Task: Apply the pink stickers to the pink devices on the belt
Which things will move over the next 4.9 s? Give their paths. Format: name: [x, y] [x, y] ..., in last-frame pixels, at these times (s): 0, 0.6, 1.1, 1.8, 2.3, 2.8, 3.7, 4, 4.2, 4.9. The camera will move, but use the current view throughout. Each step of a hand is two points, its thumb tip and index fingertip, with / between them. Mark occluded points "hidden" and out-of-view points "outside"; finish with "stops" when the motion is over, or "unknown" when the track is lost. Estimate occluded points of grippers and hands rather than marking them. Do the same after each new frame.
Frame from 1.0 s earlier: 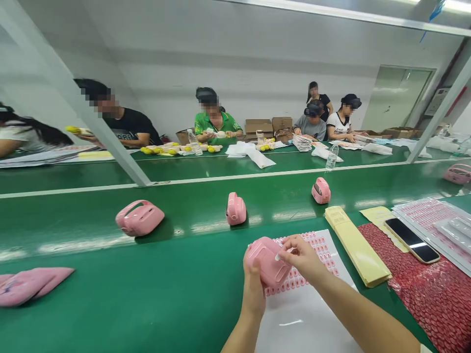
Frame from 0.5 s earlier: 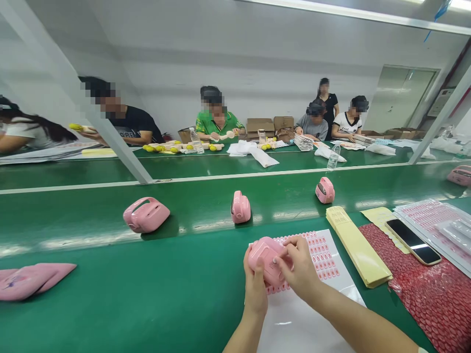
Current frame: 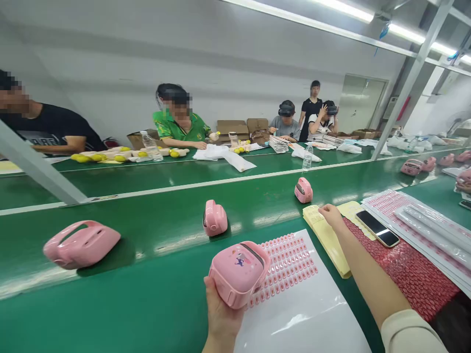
pink device with handle: [237, 274] [225, 273] [221, 276] [220, 279] [226, 279] [241, 271] [264, 277] [265, 277] [265, 277] [285, 239]
left hand: [209, 274]/[221, 257] [192, 282]/[211, 264] [203, 282]/[227, 256] [205, 282]/[234, 255] [210, 281]/[232, 259] [233, 272]/[235, 256] [273, 296]/[257, 262] [275, 298]/[258, 262] [277, 298]/[258, 262] [277, 290]/[267, 262]
right hand: [319, 208]/[320, 213] [292, 237]/[290, 238] [243, 264]/[246, 267] [243, 269]/[242, 271] [251, 255]/[248, 249] [290, 237]/[288, 238] [267, 269]/[270, 270] [270, 273]/[266, 273] [270, 285]/[266, 248] [293, 222]/[297, 223]

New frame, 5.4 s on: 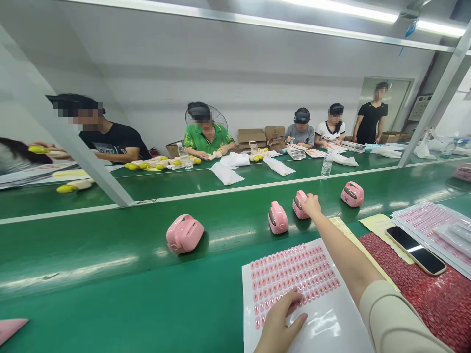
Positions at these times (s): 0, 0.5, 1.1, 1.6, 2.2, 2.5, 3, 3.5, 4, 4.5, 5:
pink device with handle: [300, 205] [320, 206] stops
pink device with handle: [277, 218] [276, 221] [260, 292] [273, 294] [278, 299] [277, 299] [272, 301] [272, 309] [278, 310] [270, 297] [251, 292]
left hand: [301, 317]/[306, 300] [271, 293]/[275, 270] [218, 306]/[230, 277] [230, 291]/[244, 268] [242, 289]/[253, 270] [245, 288]/[258, 270] [246, 285]/[256, 271] [257, 284]/[254, 268] unknown
right hand: [302, 200]/[303, 197] [278, 217]/[277, 217] [339, 229]/[338, 226] [342, 228]/[342, 231] [338, 226]/[339, 229] [341, 229]/[343, 232] [326, 228]/[328, 233] [277, 286]/[283, 290] [280, 290]/[284, 292] [337, 229]/[339, 232] [305, 245]/[304, 246]

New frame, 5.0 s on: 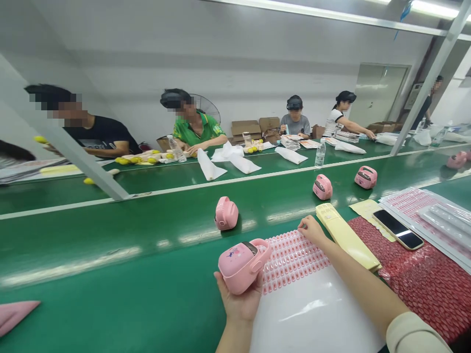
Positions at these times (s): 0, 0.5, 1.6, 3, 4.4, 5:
pink device with handle: [242, 266] [246, 266] [244, 266] [277, 269] hidden hidden
pink device with handle: [226, 214] [226, 214] [226, 214] [226, 214] [226, 214] [223, 255]
left hand: [217, 274]/[239, 256] [226, 275]/[247, 247] [221, 276]/[243, 250] [290, 286]/[268, 253] [300, 274]/[298, 262] unknown
right hand: [298, 230]/[297, 231] [256, 258]/[257, 265] [273, 242]/[268, 233] [278, 264]/[270, 264] unknown

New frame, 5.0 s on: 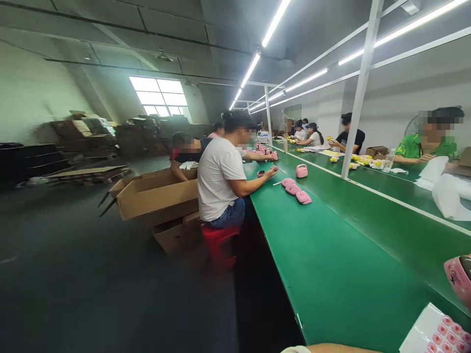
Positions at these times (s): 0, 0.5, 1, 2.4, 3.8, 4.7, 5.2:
pink device with handle: outside outside outside outside [428, 330] [441, 313] [438, 315]

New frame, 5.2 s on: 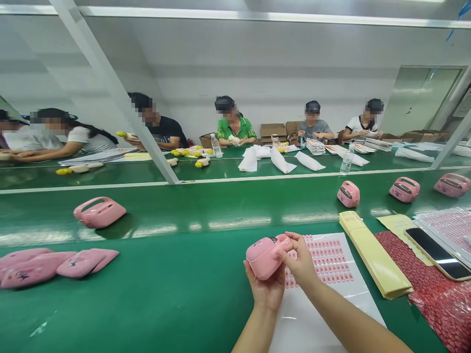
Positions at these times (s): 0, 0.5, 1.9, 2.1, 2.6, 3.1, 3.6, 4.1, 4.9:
pink device with handle: [267, 257] [271, 257] [303, 266] [304, 267] [304, 268] [304, 267] [305, 268] [305, 270] [318, 207]
left hand: [248, 259]/[265, 242] [254, 260]/[268, 243] [300, 292]/[291, 250] [301, 291]/[293, 251] [302, 294]/[293, 250] [302, 292]/[293, 251] [303, 293]/[291, 253] [303, 301]/[283, 250] [294, 276]/[293, 265]
right hand: [277, 252]/[281, 257] [281, 250]/[285, 236] [305, 256]/[303, 267] [306, 259]/[294, 257] [307, 259]/[307, 270] [305, 260]/[303, 268] [300, 261]/[294, 240] [302, 245]/[301, 251] [319, 220]/[320, 210]

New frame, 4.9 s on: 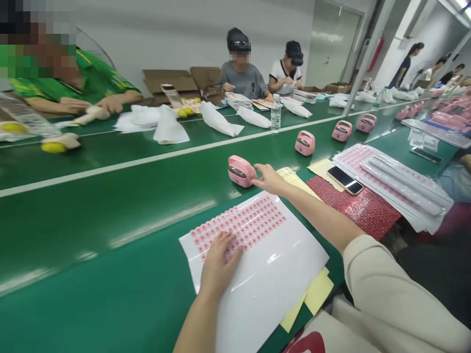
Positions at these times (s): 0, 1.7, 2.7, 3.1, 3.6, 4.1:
pink device with handle: [241, 171] [258, 160] stops
yellow label backing sheet: [296, 182] [296, 182] [302, 201] [303, 202] [303, 176] [303, 121]
left hand: [240, 247]/[238, 237] [213, 244]/[197, 235] [221, 244]/[213, 233] stops
right hand: [254, 184]/[253, 173] [304, 274]/[294, 275] [281, 180]/[287, 174] [283, 179]/[285, 181] [297, 160]/[295, 163] [310, 123]/[309, 127]

